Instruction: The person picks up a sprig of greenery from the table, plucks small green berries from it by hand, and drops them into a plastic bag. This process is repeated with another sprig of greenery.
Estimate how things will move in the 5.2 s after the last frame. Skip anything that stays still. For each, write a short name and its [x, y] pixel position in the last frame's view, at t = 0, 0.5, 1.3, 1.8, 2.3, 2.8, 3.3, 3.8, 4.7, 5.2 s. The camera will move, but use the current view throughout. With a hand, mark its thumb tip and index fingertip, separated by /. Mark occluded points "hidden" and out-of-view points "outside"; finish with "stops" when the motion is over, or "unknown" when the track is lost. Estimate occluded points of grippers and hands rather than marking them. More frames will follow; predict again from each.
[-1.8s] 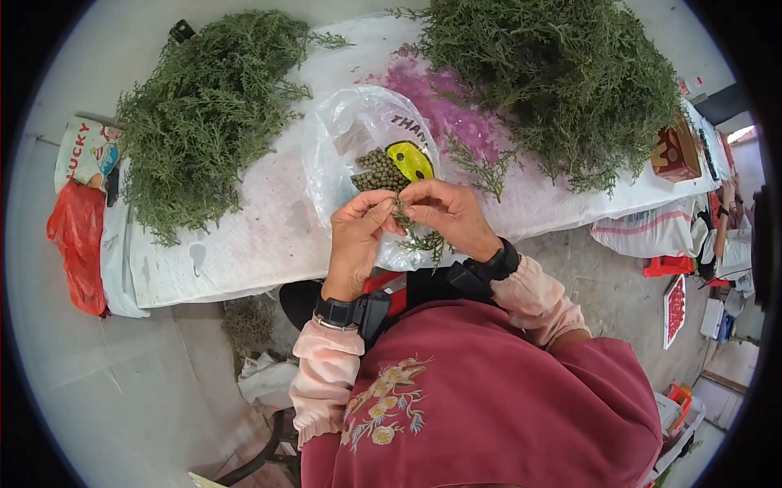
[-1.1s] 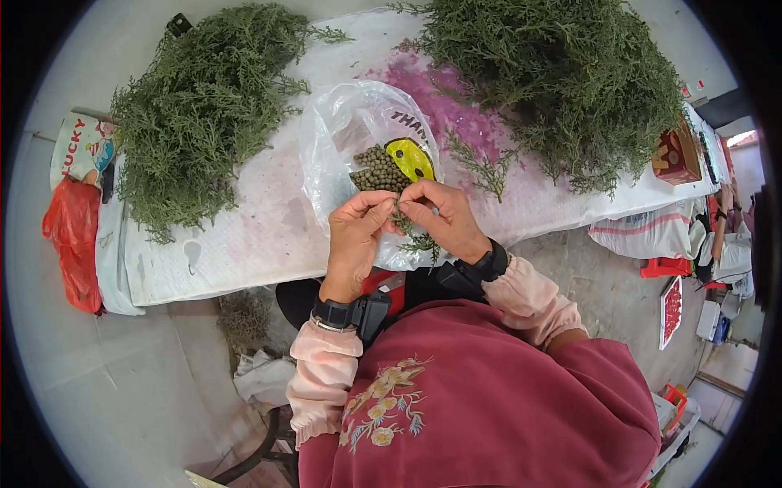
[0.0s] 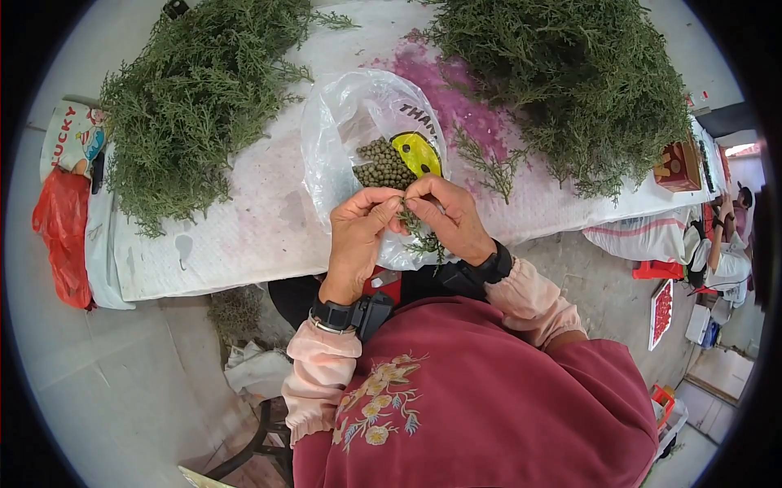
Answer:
small green cypress sprig: [422, 237] [420, 237] [436, 212] hidden hidden hidden hidden hidden hidden hidden
branched green cypress sprig: [491, 167] [491, 167] [487, 156] [484, 149] [481, 160] [468, 180] [461, 235] [448, 249] [446, 241] [436, 243]
left hand: [394, 200]/[399, 193] [396, 201]/[402, 193] [415, 211]/[418, 193] [121, 63]/[124, 50] [457, 199]/[449, 167] [447, 156]/[450, 144] [462, 211]/[456, 191] [453, 229]/[446, 216] [377, 199]/[375, 187] [372, 199]/[374, 194]
right hand: [413, 204]/[412, 202] [414, 204]/[414, 203] [459, 180]/[449, 169] [508, 172]/[509, 144] [504, 164]/[500, 139] [493, 191]/[492, 159] [534, 187]/[533, 153] [457, 205]/[445, 192] [440, 205]/[434, 200] [424, 207]/[419, 200]

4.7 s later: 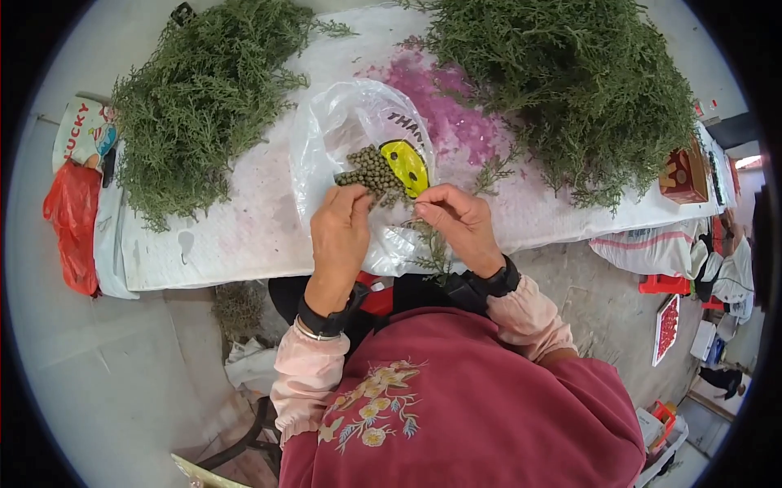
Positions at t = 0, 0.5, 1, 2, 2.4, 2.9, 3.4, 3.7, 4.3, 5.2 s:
left hand: [363, 204]/[361, 192] [359, 204]/[360, 199] [359, 194]/[358, 192] [386, 200]/[396, 192] [385, 201]/[393, 194] [386, 201]/[394, 195] [386, 204]/[396, 193] stops

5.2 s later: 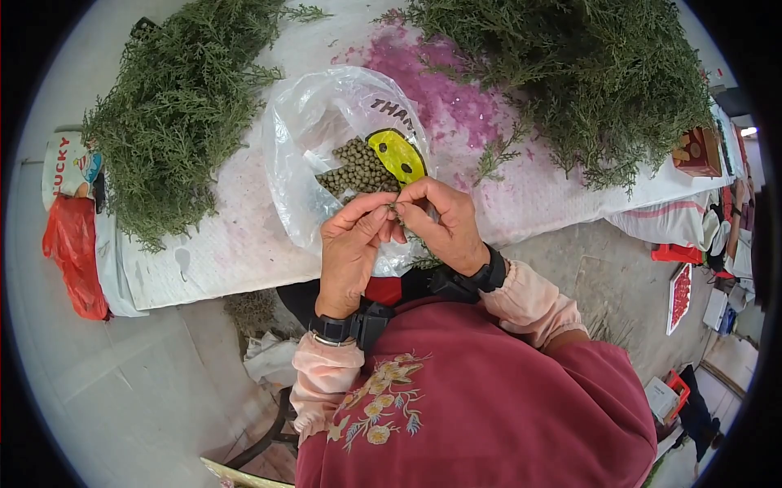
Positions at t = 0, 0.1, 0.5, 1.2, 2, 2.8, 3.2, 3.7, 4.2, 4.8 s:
branched green cypress sprig: [420, 248] [420, 248] [421, 248] [421, 250] [419, 252] [197, 13] hidden hidden hidden hidden
short thin cypress sprig: [495, 156] [495, 156] [495, 156] [495, 156] [495, 156] [495, 156] [495, 156] [497, 149] [446, 238] [423, 249]
left hand: [381, 209]/[391, 194] [382, 209]/[390, 194] [381, 209]/[387, 201] [381, 209]/[387, 203] [384, 210]/[387, 205] [375, 212]/[388, 196] [380, 219]/[392, 203] [380, 216]/[395, 202] [388, 222]/[402, 205] [390, 222]/[408, 222]

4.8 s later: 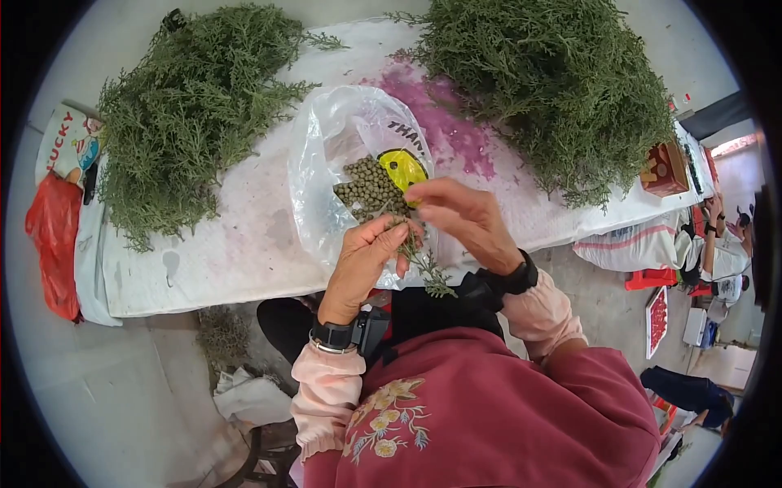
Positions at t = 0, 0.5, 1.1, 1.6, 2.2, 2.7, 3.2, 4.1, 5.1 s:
short thin cypress sprig: [424, 262] [403, 282] [451, 262] [425, 262] [422, 266] stops
left hand: [402, 227]/[417, 230] [398, 231]/[418, 237] [380, 225]/[377, 216] [386, 224]/[389, 207] [380, 218]/[380, 205] [389, 223]/[396, 213] stops
right hand: [430, 215]/[417, 198] [412, 219]/[397, 220] [449, 204]/[441, 202] [417, 223]/[411, 218] [416, 228]/[413, 219] [413, 226]/[411, 220] stops

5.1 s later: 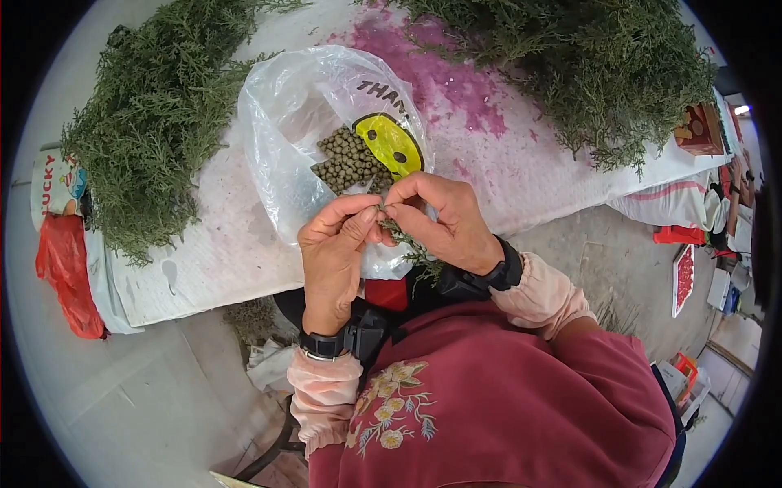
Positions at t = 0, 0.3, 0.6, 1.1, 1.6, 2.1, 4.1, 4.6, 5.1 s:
left hand: [368, 210]/[377, 197] [371, 212]/[379, 199] [370, 212]/[376, 197] [370, 212]/[374, 198] [370, 210]/[375, 200] [369, 212]/[373, 201] [379, 216]/[382, 208] stops

